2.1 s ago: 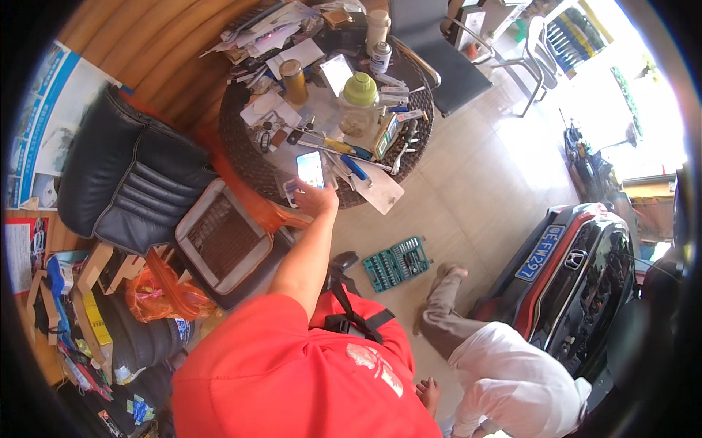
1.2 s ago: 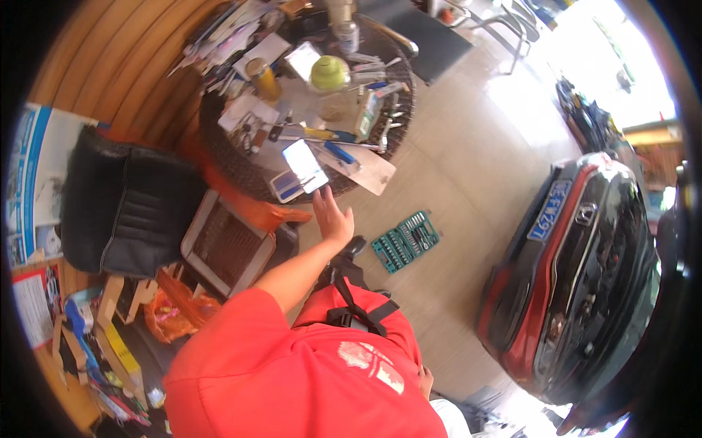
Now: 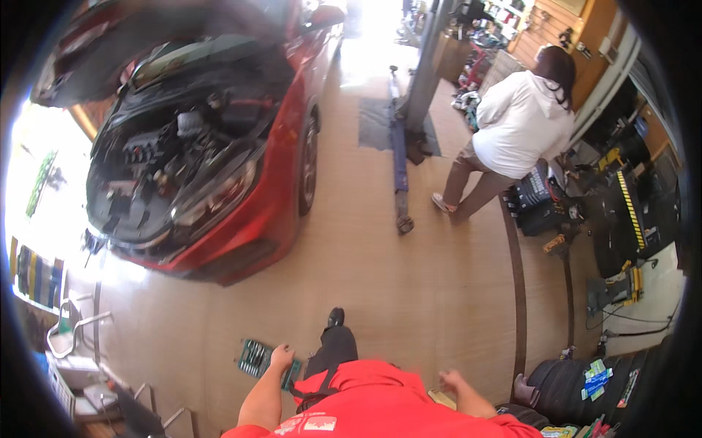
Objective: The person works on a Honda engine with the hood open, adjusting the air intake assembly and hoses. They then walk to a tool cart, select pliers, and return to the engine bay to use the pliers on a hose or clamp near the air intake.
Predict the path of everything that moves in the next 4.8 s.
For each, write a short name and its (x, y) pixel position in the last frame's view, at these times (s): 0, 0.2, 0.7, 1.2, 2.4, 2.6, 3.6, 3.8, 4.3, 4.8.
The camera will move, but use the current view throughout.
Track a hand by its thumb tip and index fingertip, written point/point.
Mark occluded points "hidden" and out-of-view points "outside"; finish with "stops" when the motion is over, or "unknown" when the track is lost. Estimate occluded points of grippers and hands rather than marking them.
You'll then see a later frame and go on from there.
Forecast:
left hand: (294, 350)/(287, 346) (296, 338)/(289, 334) (350, 246)/(343, 242) (420, 231)/(415, 229) (448, 144)/(440, 149) (448, 139)/(442, 145) (452, 101)/(449, 104) (452, 99)/(449, 102) (441, 84)/(439, 86) (436, 71)/(434, 74)
right hand: (438, 373)/(440, 377) (433, 383)/(433, 387) (446, 363)/(444, 368) (514, 288)/(512, 292) (516, 161)/(518, 164) (507, 131)/(507, 134) (480, 88)/(479, 91) (474, 80)/(473, 84) (475, 85)/(477, 87) (470, 74)/(471, 77)

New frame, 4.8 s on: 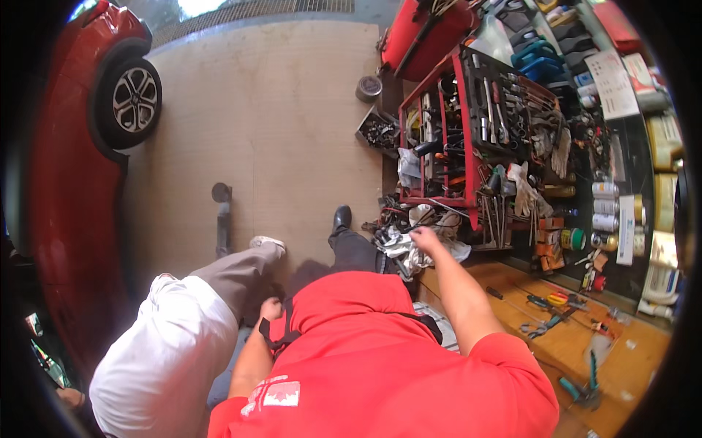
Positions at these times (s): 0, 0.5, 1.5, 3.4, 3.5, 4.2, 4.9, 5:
slim gray metal tool: hidden hidden hidden hidden hidden (499, 152) (465, 152) (452, 153)
left hand: (279, 301)/(280, 297) (308, 221)/(297, 214) (311, 180)/(302, 173) (308, 185)/(300, 179) stops
right hand: (409, 234)/(411, 234) (437, 204)/(438, 207) (469, 156)/(485, 160) (486, 161)/(492, 161) (486, 160)/(491, 160) (498, 155)/(499, 163) (466, 170)/(460, 172) (458, 168)/(450, 170)

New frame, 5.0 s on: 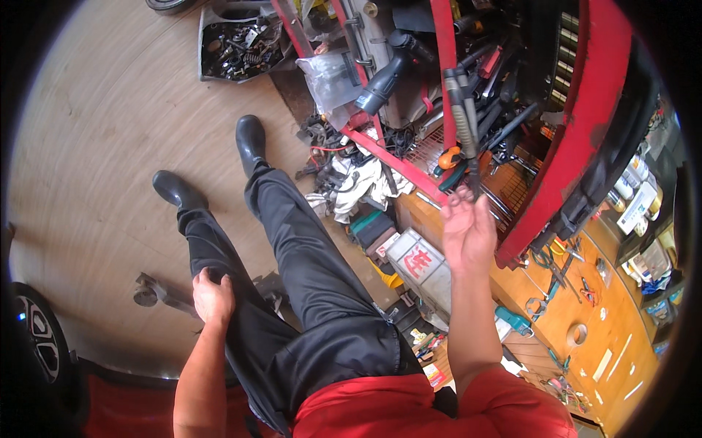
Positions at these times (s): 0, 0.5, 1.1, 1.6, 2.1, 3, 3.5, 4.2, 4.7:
slim gray metal tool: (464, 125) (513, 127) (517, 90) hidden hidden hidden hidden hidden hidden
teal-handled long pliers: (456, 173) (456, 173) (456, 173) (456, 173) (456, 173) hidden hidden (482, 150) (478, 153)
orange-handled pliers: (449, 158) (449, 158) (449, 158) (449, 158) (449, 158) (449, 158) (455, 160) (462, 163) (468, 175)
right hand: (489, 195)/(472, 192) (507, 187)/(495, 179) (522, 112)/(508, 104) (484, 98)/(493, 94) (477, 99)/(490, 84) (454, 152)/(481, 137) (453, 119)/(475, 110) (444, 149)/(481, 156) (469, 169)/(477, 160)

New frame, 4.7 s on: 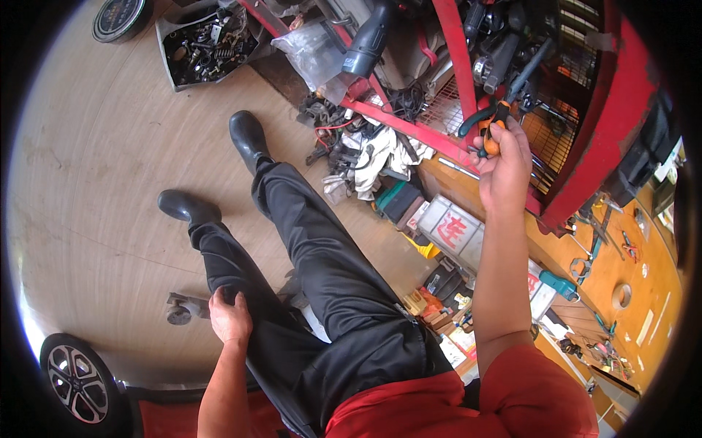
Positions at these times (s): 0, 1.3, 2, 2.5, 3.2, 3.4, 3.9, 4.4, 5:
teal-handled long pliers: (502, 103) (505, 147) (532, 100) (532, 110) (525, 102) stops
orange-handled pliers: (495, 131) (470, 174) hidden hidden hidden hidden hidden hidden hidden
left hand: (238, 294)/(219, 288) (220, 308)/(203, 297) (243, 304)/(226, 297) (243, 304)/(227, 296) (251, 301)/(236, 294) (256, 293)/(242, 282) (253, 239)/(240, 231) (266, 227)/(254, 219) (266, 222)/(255, 216)
right hand: (495, 123)/(502, 111) (478, 145)/(480, 138) (519, 90)/(508, 90) (520, 105)/(512, 99) (299, 212)/(303, 196) (256, 252)/(257, 237) (451, 134)/(465, 115) (500, 25)/(521, 17) (500, 41)/(517, 37)

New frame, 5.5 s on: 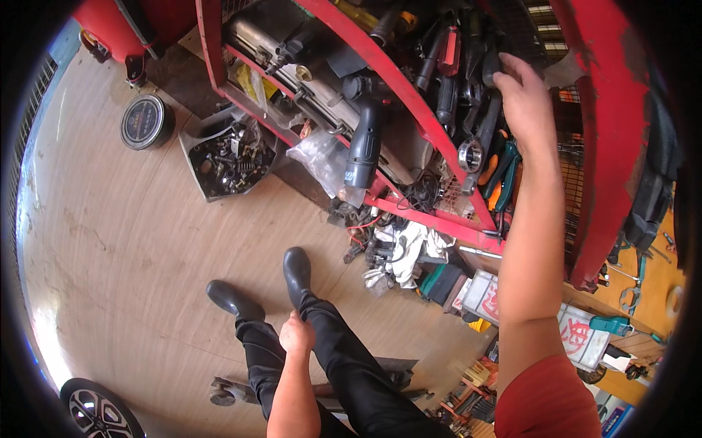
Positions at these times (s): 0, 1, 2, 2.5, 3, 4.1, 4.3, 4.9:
blue-handled screwdriver: hidden hidden (526, 35) (544, 137) (538, 204) (508, 216) (511, 196) (498, 271)
left hand: (308, 320)/(297, 315) (307, 320)/(297, 314) (301, 313)/(291, 309) (302, 319)/(291, 313) (304, 319)/(294, 313) (301, 318)/(290, 310) (301, 318)/(290, 309) (295, 327)/(287, 317)
right hand: (494, 69)/(500, 55) (499, 50)/(491, 42) (539, 20)/(546, 18) (570, 155)/(559, 155) (541, 231)/(540, 224) (502, 232)/(505, 242) (502, 210)/(510, 215) (493, 300)/(493, 283)

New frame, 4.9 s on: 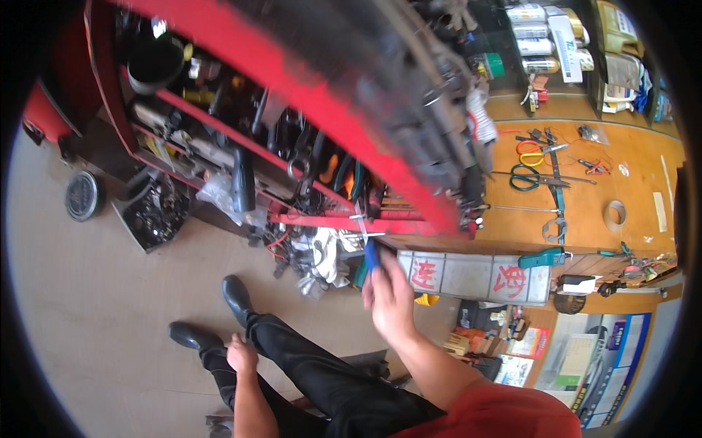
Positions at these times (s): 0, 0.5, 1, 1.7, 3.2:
blue-handled screwdriver: (369, 245) (471, 202) (457, 151) (457, 145) hidden
left hand: (248, 344)/(239, 337) (244, 397)/(226, 389) (248, 393)/(236, 389) (254, 390)/(241, 386) (264, 330)/(255, 326)
right hand: (375, 270)/(373, 256) (458, 232)/(472, 216) (447, 171)/(458, 164) (433, 243)/(443, 224) (303, 377)/(304, 358)

